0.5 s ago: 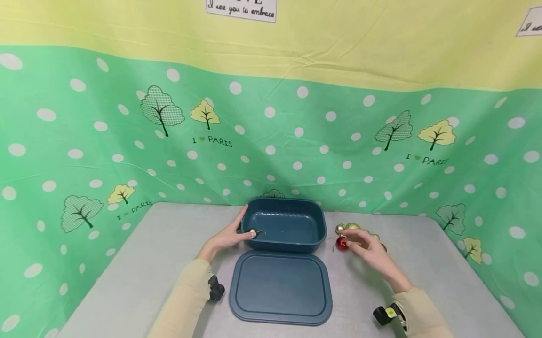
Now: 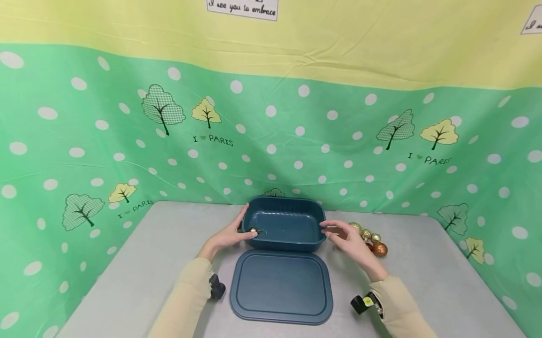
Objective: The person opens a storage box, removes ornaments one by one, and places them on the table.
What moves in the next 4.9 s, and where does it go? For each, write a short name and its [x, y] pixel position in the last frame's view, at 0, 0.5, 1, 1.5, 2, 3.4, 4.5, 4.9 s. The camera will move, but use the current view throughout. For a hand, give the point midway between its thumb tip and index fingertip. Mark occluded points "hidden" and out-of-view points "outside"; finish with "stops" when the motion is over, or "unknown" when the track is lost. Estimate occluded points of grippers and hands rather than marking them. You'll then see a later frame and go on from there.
small gold ball ornament: [254, 230] [254, 230] [254, 230] [254, 230] [254, 230] [254, 228] [276, 223] [284, 223]
right hand: [321, 230] [304, 224] [290, 224] [273, 226] [262, 226] [251, 231] [272, 225] [280, 225]

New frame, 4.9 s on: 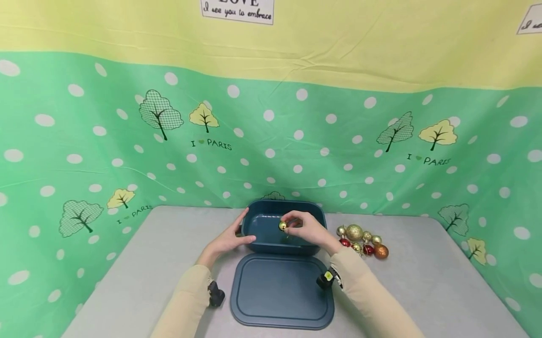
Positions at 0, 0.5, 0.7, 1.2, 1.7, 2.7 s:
small gold ball ornament: [283, 226] [298, 225] [306, 224] [326, 229] [340, 240] hidden
right hand: [279, 228] [296, 226] [304, 226] [324, 231] [340, 242] unknown

